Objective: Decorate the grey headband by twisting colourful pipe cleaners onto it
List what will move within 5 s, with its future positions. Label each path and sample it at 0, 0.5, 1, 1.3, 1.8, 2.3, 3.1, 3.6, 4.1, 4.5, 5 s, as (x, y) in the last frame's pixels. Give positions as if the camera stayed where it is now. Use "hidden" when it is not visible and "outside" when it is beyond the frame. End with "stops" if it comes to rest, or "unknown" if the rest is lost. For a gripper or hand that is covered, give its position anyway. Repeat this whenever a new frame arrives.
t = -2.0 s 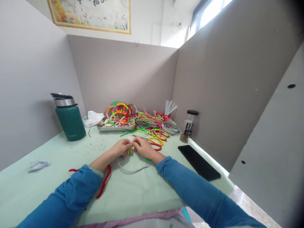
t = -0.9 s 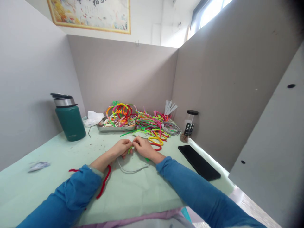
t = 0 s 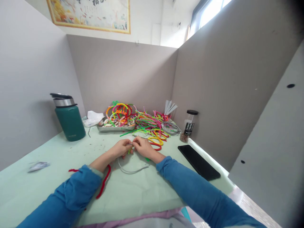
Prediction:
yellow-green pipe cleaner: (130, 151) (130, 151) (133, 151) (133, 152) (132, 151) (134, 150) (135, 148) (132, 143) stops

